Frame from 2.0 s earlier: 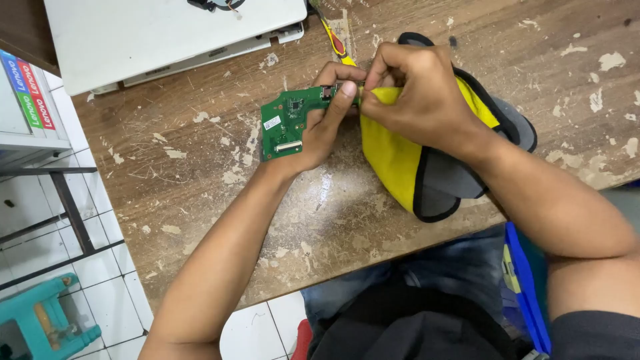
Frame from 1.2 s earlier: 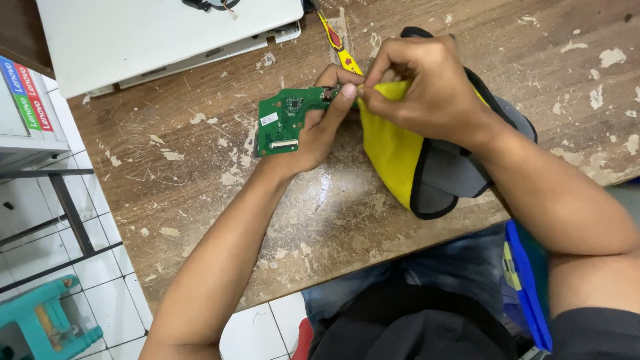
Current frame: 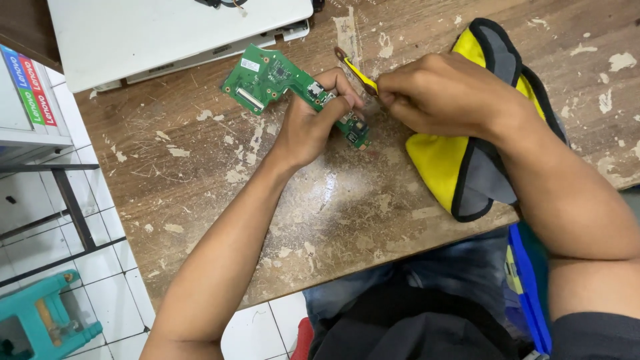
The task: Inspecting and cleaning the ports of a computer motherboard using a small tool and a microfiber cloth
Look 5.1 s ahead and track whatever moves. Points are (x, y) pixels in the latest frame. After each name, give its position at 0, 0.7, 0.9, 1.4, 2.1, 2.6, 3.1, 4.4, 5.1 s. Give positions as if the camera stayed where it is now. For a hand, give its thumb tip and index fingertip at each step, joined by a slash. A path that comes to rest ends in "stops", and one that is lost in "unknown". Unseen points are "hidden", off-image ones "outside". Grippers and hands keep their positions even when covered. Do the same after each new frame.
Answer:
green circuit board: (292, 81) (291, 76) (288, 68) (300, 71) stops
yellow toothbrush: (374, 87) (400, 54) (385, 97) (380, 111) (398, 93) (389, 104) (403, 85) (389, 98) (396, 94)
left hand: (352, 96)/(358, 111) (340, 86)/(350, 113) (332, 73)/(344, 112) (344, 79)/(356, 115) (342, 75)/(356, 108) (341, 72)/(347, 103) stops
right hand: (403, 100)/(406, 107) (414, 68)/(393, 66) (384, 105)/(362, 100) (352, 140)/(377, 121) (364, 121)/(388, 96) (355, 134)/(388, 108) (365, 116)/(393, 84) (358, 130)/(388, 100) (364, 125)/(389, 96)

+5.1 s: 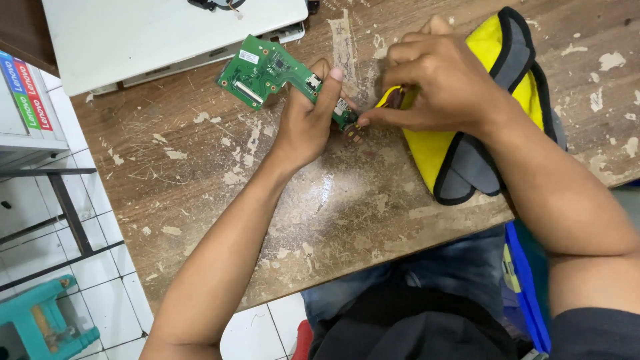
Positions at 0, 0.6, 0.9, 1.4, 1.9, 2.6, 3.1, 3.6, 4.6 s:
green circuit board: (291, 72) (290, 73) (289, 73) (290, 71) (286, 70) (306, 59) (308, 55) (310, 54) (303, 53)
yellow toothbrush: (391, 95) (403, 84) (401, 85) (388, 98) (391, 91) (394, 77) (385, 97) (386, 101) (388, 101)
left hand: (338, 72)/(343, 102) (338, 73)/(343, 105) (336, 74)/(340, 105) (338, 74)/(339, 103) (335, 76)/(326, 123) (346, 83)/(339, 120) (332, 74)/(338, 106) (333, 75)/(341, 111) (324, 72)/(340, 102)
right hand: (361, 126)/(385, 97) (369, 116)/(400, 85) (366, 118)/(394, 88) (358, 130)/(383, 102) (355, 122)/(387, 95) (358, 107)/(387, 83) (351, 123)/(387, 103) (349, 127)/(387, 108) (355, 129)/(379, 108)

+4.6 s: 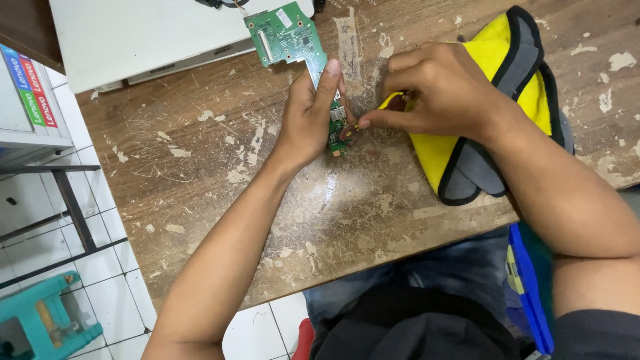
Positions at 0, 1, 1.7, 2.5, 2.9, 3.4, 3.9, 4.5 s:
green circuit board: (310, 50) (306, 49) (308, 50) (311, 51) (309, 50) (310, 51) (297, 50) (308, 50)
yellow toothbrush: (395, 100) (400, 96) (409, 90) (416, 77) stops
small black brush: hidden hidden hidden hidden hidden (467, 1) (405, 60) hidden
left hand: (331, 69)/(346, 101) (325, 69)/(340, 89) (333, 70)/(342, 91) (339, 70)/(347, 88) (338, 71)/(349, 87) (339, 69)/(349, 89) (350, 71)/(347, 82) (343, 91)/(338, 92)
right hand: (361, 128)/(386, 107) (362, 118)/(385, 108) (371, 115)/(398, 102) unknown

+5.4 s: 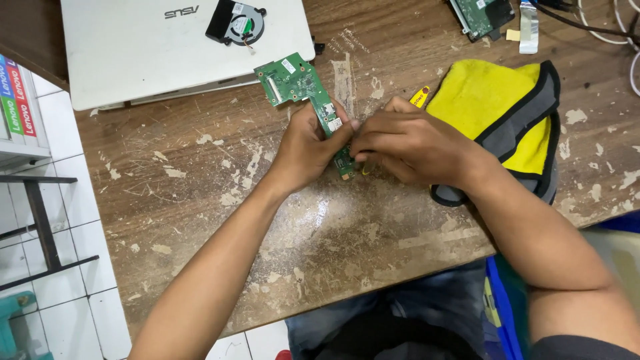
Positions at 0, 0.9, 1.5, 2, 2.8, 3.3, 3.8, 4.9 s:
left hand: (354, 128)/(348, 129) (350, 129)/(344, 125) (352, 118)/(344, 114) (352, 128)/(346, 124) (350, 124)/(345, 121) (353, 120)/(345, 116) (356, 128)/(348, 125) (346, 121)/(343, 116)
right hand: (358, 159)/(354, 155) (351, 162)/(351, 160) (357, 158)/(355, 156) (351, 164)/(348, 163) (355, 155)/(359, 153) (358, 157)/(355, 156) (353, 154)/(359, 154) (356, 141)/(355, 142)

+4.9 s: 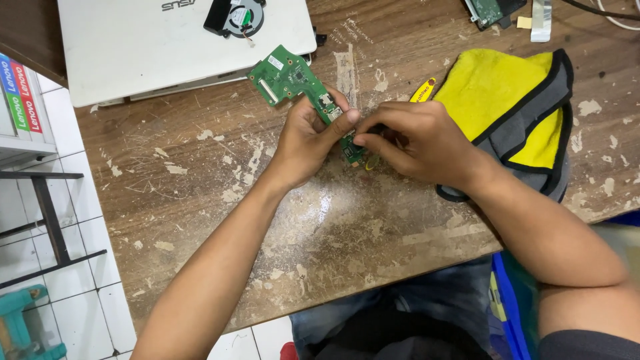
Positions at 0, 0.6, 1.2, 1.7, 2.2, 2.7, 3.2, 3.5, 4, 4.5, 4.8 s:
small black brush: (376, 130) hidden hidden (377, 119) (412, 86) (384, 116) (379, 111) (381, 115) (382, 117) (377, 107) (380, 103)
left hand: (349, 114)/(346, 110) (352, 117)/(346, 111) (350, 114)/(346, 109) (346, 113)/(343, 110) (353, 112)/(350, 111) (347, 115)/(345, 109) (355, 125)/(345, 108) (360, 139)/(348, 111) (358, 139)/(347, 112) (351, 133)/(343, 107) (343, 127)/(345, 102)
right hand: (358, 136)/(358, 136) (361, 131)/(362, 130) (364, 126)/(364, 124) (368, 118)/(368, 119) (392, 83)/(397, 88) (363, 119)/(364, 123) (361, 112)/(361, 113) (363, 117)/(367, 119) (362, 129)/(359, 125) (361, 120)/(355, 117) (363, 114)/(360, 113)

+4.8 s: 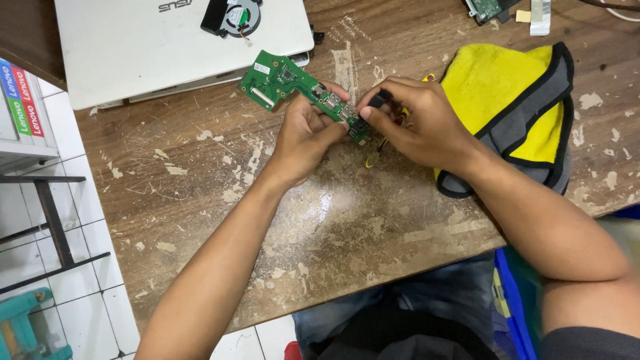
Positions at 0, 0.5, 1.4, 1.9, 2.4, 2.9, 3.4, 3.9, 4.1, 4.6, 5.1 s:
small black brush: (378, 100) (378, 100) (381, 99) (383, 97) (379, 102) (390, 89) (382, 100) (382, 100) (383, 99) (397, 85) (382, 89)
right hand: (361, 111)/(358, 110) (362, 112)/(360, 111) (363, 110)/(361, 108) (364, 106)/(363, 104) (361, 112)/(361, 109) (370, 97)/(370, 98) (361, 111)/(360, 109) (362, 110)/(362, 107) (362, 108)/(363, 107) (375, 95)/(374, 92) (380, 102)/(387, 87)

